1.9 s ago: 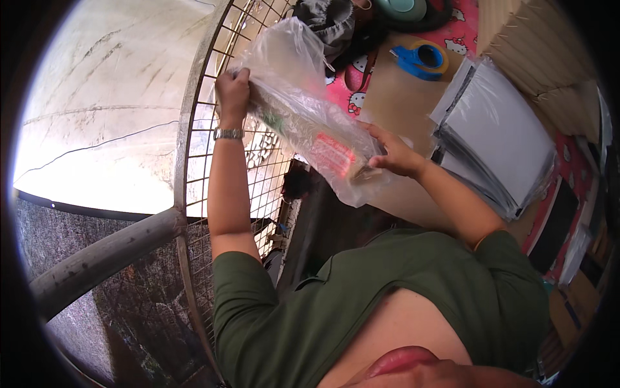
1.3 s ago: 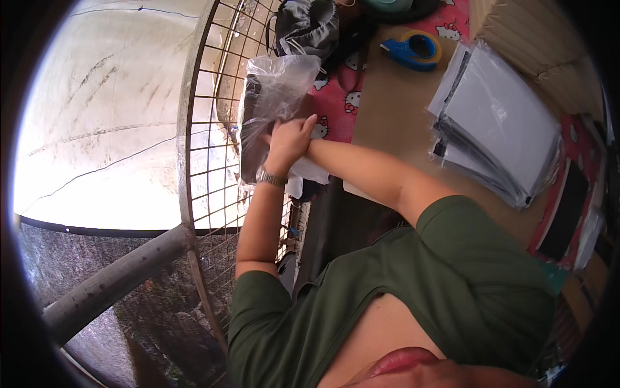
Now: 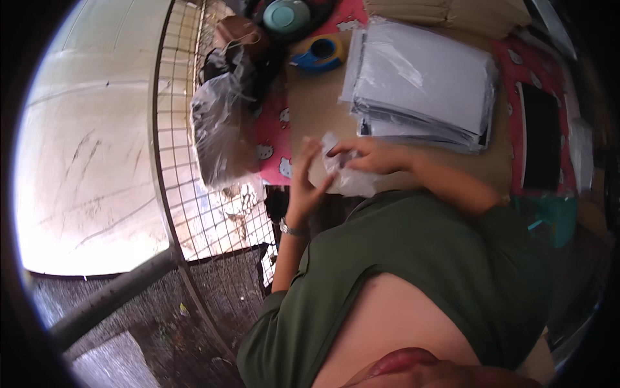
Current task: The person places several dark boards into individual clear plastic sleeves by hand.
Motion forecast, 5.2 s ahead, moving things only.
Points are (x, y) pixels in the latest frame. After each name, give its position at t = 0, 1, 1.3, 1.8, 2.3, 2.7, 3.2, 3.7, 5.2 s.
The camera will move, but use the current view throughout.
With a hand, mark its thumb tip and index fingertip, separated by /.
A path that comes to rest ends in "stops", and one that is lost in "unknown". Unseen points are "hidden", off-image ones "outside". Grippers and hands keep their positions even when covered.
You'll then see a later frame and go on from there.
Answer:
clear plastic sleeve: (349, 170) (330, 190) (358, 188) (396, 235) (518, 267) (542, 311) (580, 250) (570, 152) (606, 154)
black and white board: (541, 136) (541, 136) (541, 136) (541, 136) (541, 136) (541, 136) (541, 136) (541, 136) (591, 162)
left hand: (334, 175)/(320, 147) (221, 135)/(205, 126) (245, 146)/(221, 130) (349, 205)/(355, 199) (506, 211)/(513, 207) (517, 261)/(515, 256) (564, 206)/(557, 208) (533, 109)/(535, 115) (569, 140)/(569, 145)
right hand: (347, 168)/(330, 156) (345, 168)/(337, 161) (358, 164)/(351, 152) (410, 213)/(409, 188) (531, 255)/(536, 247) (551, 307)/(554, 302) (581, 263)/(581, 259) (581, 165)/(578, 157) (601, 150)/(597, 148)

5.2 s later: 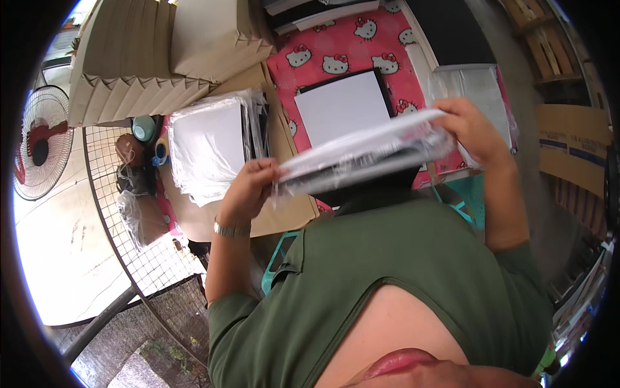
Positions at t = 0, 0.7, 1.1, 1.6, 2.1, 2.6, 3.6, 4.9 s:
clear plastic sleeve: (360, 153) (343, 110) (355, 136) (349, 147) (334, 145) (264, 137) (210, 145) (210, 145)
black and white board: (363, 170) (352, 137) (356, 138) (350, 146) (334, 145) (265, 138) (212, 146) (212, 146)
clear plastic sleeve: hidden hidden hidden hidden hidden (467, 119) (403, 161) (361, 145)
left hand: (282, 167)/(276, 178) (288, 134)/(287, 135) (326, 201)/(327, 202) (314, 202)/(315, 208) (297, 172)/(301, 172) (262, 204)/(261, 195) (362, 179)/(358, 153) (335, 130)/(331, 128)
right hand: (435, 120)/(426, 121) (408, 121)/(403, 117) (413, 179)/(410, 175) (399, 183)/(401, 184) (391, 186)/(398, 188) (418, 143)/(419, 132) (376, 168)/(378, 167) (343, 127)/(345, 125)

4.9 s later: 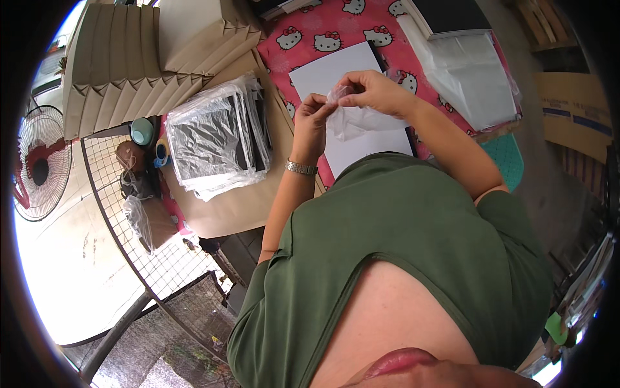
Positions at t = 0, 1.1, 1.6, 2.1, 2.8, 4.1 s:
clear plastic sleeve: (360, 114) (321, 107) (348, 86) (341, 70) (325, 57) (356, 146)
black and white board: (351, 109) (351, 109) (351, 109) (351, 109) (344, 92) (357, 150)
left hand: (332, 103)/(328, 102) (256, 113)/(277, 111) (319, 128)/(323, 123) (303, 121)/(318, 119) (285, 74)/(287, 76) (310, 166)/(312, 146)
right hand: (340, 99)/(342, 98) (370, 70)/(363, 76) (380, 29)/(374, 28) (376, 28)/(368, 28) (364, 41)/(366, 37) (412, 130)/(397, 118)

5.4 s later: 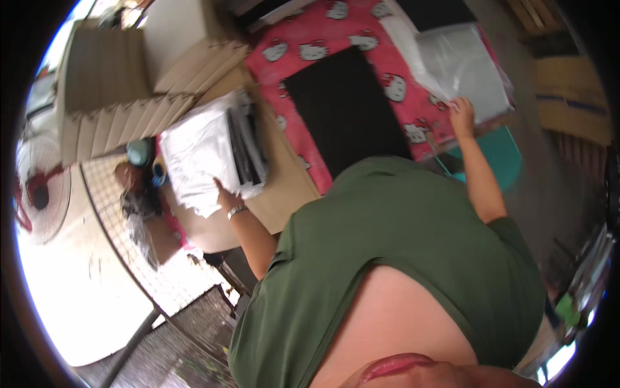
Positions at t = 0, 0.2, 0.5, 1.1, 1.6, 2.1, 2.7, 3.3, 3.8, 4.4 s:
clear plastic sleeve: (450, 70) (437, 66) (445, 63) (368, 114) (339, 107) (319, 120) (326, 103) (333, 101) (321, 84) (322, 75)
clear plastic sleeve: hidden hidden hidden hidden (426, 68) (419, 87) (442, 70) stops
left hand: (215, 178)/(223, 185) (238, 156)/(224, 165) (359, 134)/(355, 113) (325, 125)/(314, 125) (305, 122)/(305, 121) (258, 139)/(260, 137) (304, 121)/(292, 109) (281, 136)/(295, 132) (259, 116)/(270, 108) (270, 115)/(286, 111)
right hand: (449, 105)/(452, 101) (449, 101)/(453, 99) (428, 101)/(430, 99) (365, 92)/(359, 85) (333, 105)/(338, 110) (425, 106)/(433, 93) (326, 100)/(326, 100) (361, 39)/(353, 42) (360, 54)/(349, 61) (369, 34)/(356, 41)

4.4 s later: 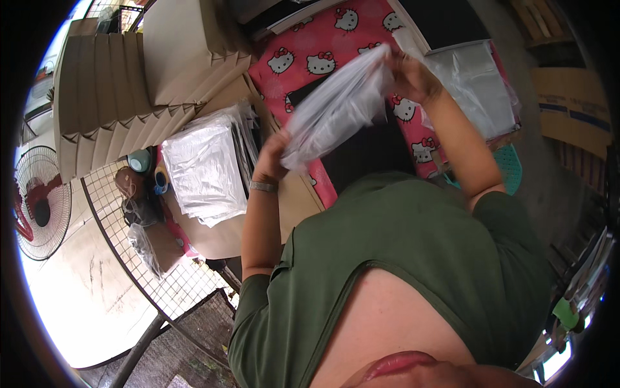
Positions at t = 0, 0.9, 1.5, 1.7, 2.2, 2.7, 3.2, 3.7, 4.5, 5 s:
clear plastic sleeve: (337, 107) (330, 85) (329, 179) (317, 130) (332, 130) (279, 143) (204, 177) (207, 171) stops
black and white board: (356, 136) (357, 124) (339, 196) (319, 137) (333, 134) (281, 150) (206, 178) (209, 171) stops
clear plastic sleeve: (460, 87) (460, 87) (460, 87) (460, 87) (460, 87) (460, 87) (451, 89) (391, 130) (354, 79) (355, 159)
left hand: (279, 136)/(295, 131) (285, 102)/(287, 104) (264, 183)/(268, 188) (289, 182)/(289, 183) (325, 195)/(326, 199) (265, 218)/(264, 213) (229, 211)/(233, 206) (313, 166)/(288, 150) (325, 139)/(315, 120) (310, 165)/(305, 164)
right hand: (386, 59)/(372, 65) (374, 59)/(372, 53) (411, 150)/(396, 138) (401, 153)/(395, 146) (390, 167)/(398, 165) (416, 120)/(413, 106) (469, 104)/(469, 98) (355, 160)/(354, 157) (344, 108)/(340, 104) (380, 123)/(374, 117)

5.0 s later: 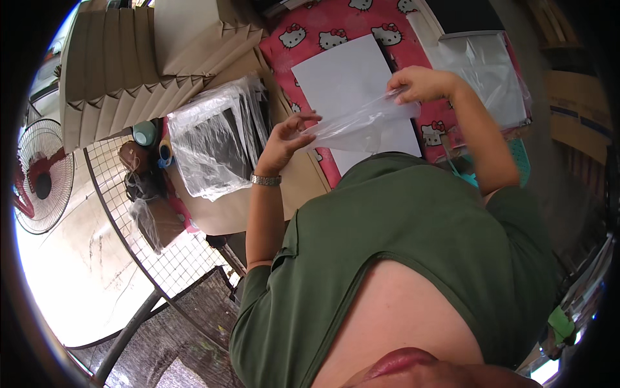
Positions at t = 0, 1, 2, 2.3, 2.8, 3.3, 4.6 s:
clear plastic sleeve: (363, 124) (362, 85) (329, 68) (337, 50) (345, 55) (332, 50) (345, 122)
black and white board: (351, 95) (351, 95) (351, 95) (351, 95) (351, 95) (356, 101) (357, 114)
left hand: (317, 136)/(312, 135) (331, 99)/(322, 98) (303, 125)/(309, 118) (308, 129)/(316, 130) (294, 104)/(304, 99) (287, 71)/(287, 72) (339, 185)/(339, 186)
right hand: (390, 99)/(384, 93) (349, 85)/(349, 90) (377, 50)/(377, 57) (387, 28)/(378, 30) (386, 32)/(381, 31) (371, 36)/(370, 31) (423, 155)/(422, 151)

